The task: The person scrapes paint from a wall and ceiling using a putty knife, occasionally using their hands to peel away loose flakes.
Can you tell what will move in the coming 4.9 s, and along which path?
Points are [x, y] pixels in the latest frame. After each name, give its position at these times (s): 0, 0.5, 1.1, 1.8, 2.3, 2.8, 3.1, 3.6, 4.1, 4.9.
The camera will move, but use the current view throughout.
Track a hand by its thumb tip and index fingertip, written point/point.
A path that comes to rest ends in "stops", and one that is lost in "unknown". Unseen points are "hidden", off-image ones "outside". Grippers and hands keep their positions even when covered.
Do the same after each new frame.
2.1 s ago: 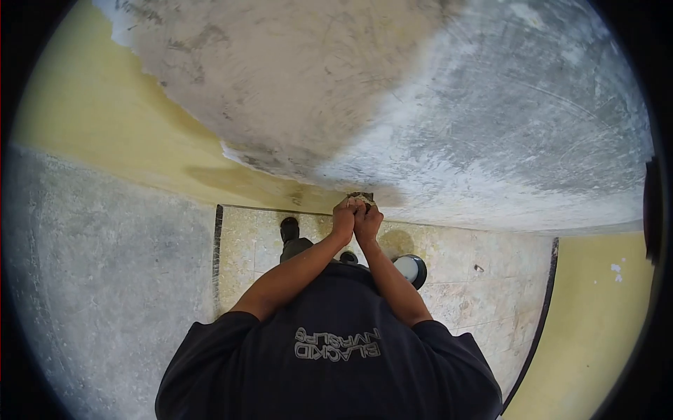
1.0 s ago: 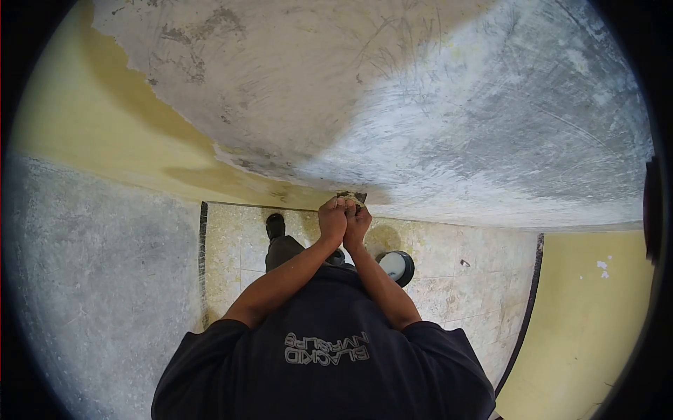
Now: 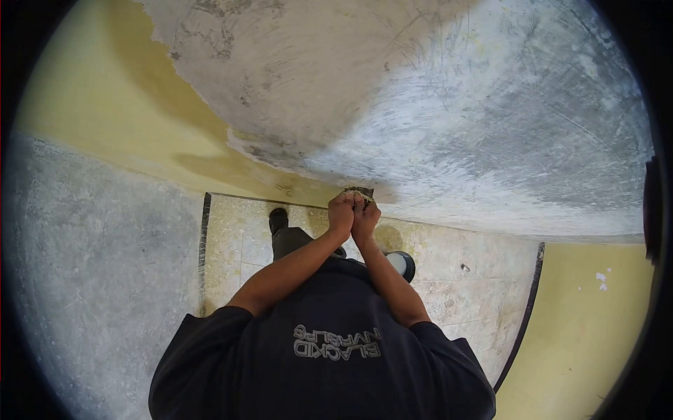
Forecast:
left hand: [351, 196]/[355, 203] [357, 201]/[359, 207] [357, 201]/[363, 207] [367, 200]/[375, 194] [368, 195]/[374, 194] [362, 196]/[369, 196] [363, 197]/[369, 196] [362, 198]/[366, 196] [360, 197]/[364, 199] [357, 201]/[363, 204]
right hand: [357, 198]/[358, 207] [362, 200]/[364, 205] [368, 205]/[364, 207] [374, 205]/[379, 201] [371, 204]/[379, 203] [366, 204]/[374, 203] [363, 199]/[372, 203] [363, 199]/[371, 201] [362, 197]/[364, 198] [360, 200]/[362, 200]

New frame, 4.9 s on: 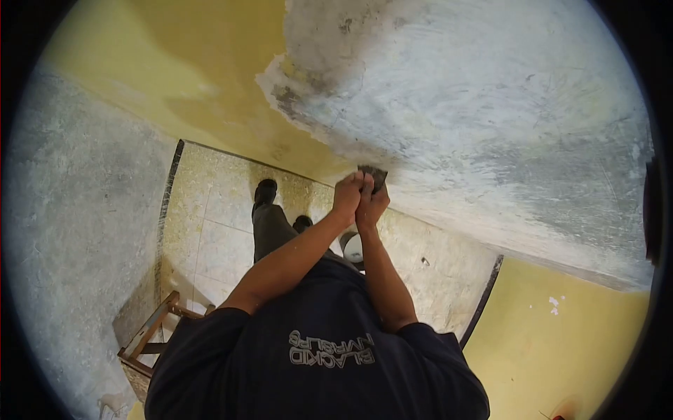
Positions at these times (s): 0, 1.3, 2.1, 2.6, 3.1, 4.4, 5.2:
left hand: [362, 176]/[368, 181] [364, 169]/[368, 173] [358, 173]/[364, 175] [355, 169]/[362, 174] [355, 169]/[362, 174] [352, 169]/[357, 172] [350, 167]/[356, 173]
right hand: [368, 176]/[368, 177] [373, 169]/[373, 171] [366, 174]/[366, 173] [364, 172]/[361, 172] stops

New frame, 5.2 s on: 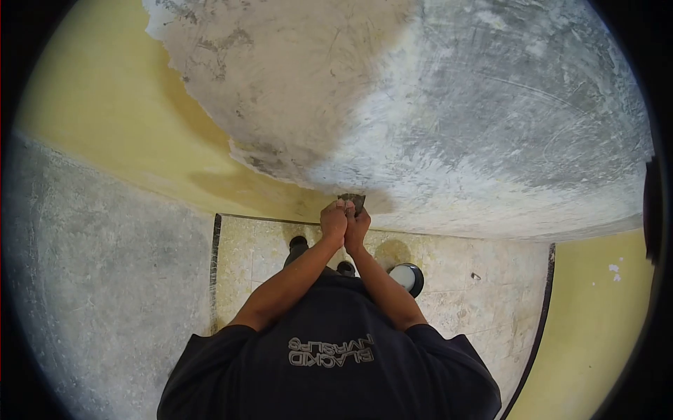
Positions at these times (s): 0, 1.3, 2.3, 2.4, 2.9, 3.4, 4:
left hand: [342, 203]/[349, 207] [343, 201]/[349, 205] [356, 208]/[361, 208] stops
right hand: [350, 203]/[348, 206] [352, 202]/[349, 206] [363, 208]/[363, 209] [363, 208]/[364, 209] [362, 208]/[362, 209] [358, 205]/[357, 208] [357, 206]/[357, 205]

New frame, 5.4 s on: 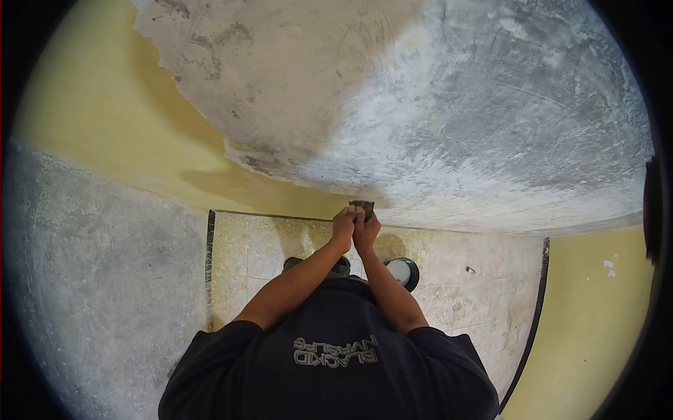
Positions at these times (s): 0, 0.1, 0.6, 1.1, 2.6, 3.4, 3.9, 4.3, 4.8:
metal putty knife with wooden handle: [362, 211] [365, 206] [363, 205] [360, 204] [357, 203] [357, 199] [358, 196] stops
left hand: [353, 207]/[359, 210] [357, 206]/[361, 209] [359, 205]/[361, 206] [356, 203]/[359, 204] [353, 204]/[356, 204] [349, 198]/[356, 199] stops
right hand: [360, 208]/[359, 209] [363, 207]/[363, 209] [362, 205]/[366, 207] [360, 204]/[364, 201] [358, 206]/[364, 205] [355, 198]/[358, 200] [357, 193]/[355, 196] stops

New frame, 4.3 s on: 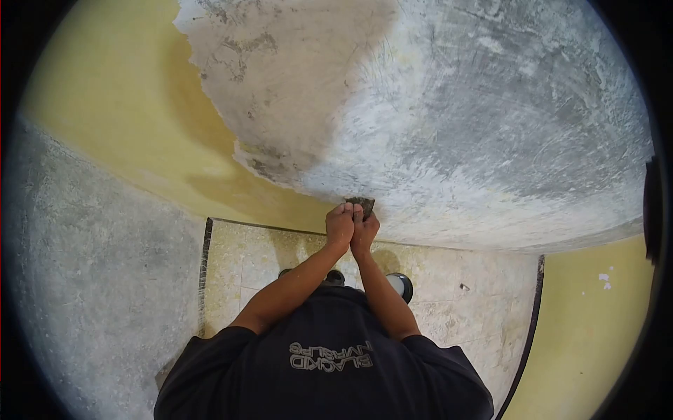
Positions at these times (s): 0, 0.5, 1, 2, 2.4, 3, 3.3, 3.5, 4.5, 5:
metal putty knife with wooden handle: [361, 209] [361, 206] [362, 203] [370, 202] [360, 210] [355, 203] [360, 205] [368, 207] [359, 236] [276, 271]
left hand: [349, 204]/[355, 211] [349, 203]/[355, 211] [350, 199]/[357, 207] [358, 195]/[360, 206] [349, 206]/[354, 214] [345, 201]/[350, 208] [352, 205]/[357, 211] [358, 201]/[363, 208] [244, 219]/[267, 199] [214, 291]/[214, 282]
right hand: [359, 206]/[356, 211] [358, 202]/[356, 206] [360, 200]/[359, 202] [367, 199]/[365, 201] [358, 207]/[356, 212] [353, 207]/[356, 208] [360, 207]/[360, 208] [366, 204]/[365, 206] [350, 235]/[345, 236] [274, 273]/[276, 272]

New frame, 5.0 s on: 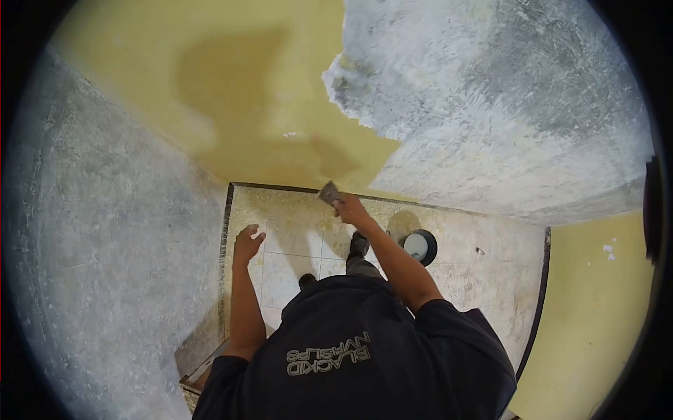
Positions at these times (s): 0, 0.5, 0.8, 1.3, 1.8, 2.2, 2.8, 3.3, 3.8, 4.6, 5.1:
metal putty knife with wooden handle: [335, 201] [375, 191] [377, 151] [372, 132] [369, 129] [375, 133] [372, 135] [365, 131] [361, 128] [368, 131] [366, 137]
left hand: [265, 229]/[263, 222] [332, 218]/[333, 210] [355, 176]/[353, 169] [366, 135]/[380, 135] [370, 130]/[381, 131] [375, 134]/[385, 134] [371, 137]/[381, 139] [368, 134]/[376, 135] [361, 129]/[374, 131] [367, 134]/[375, 136] [363, 139]/[363, 141]
right hand: [334, 202]/[334, 203] [369, 176]/[371, 190] [377, 150]/[382, 153] [370, 136]/[378, 133] [371, 134]/[375, 132] [374, 138]/[380, 137] [370, 139]/[376, 136] [366, 136]/[374, 135] [362, 133]/[367, 127] [365, 134]/[376, 133] [365, 141]/[373, 137]

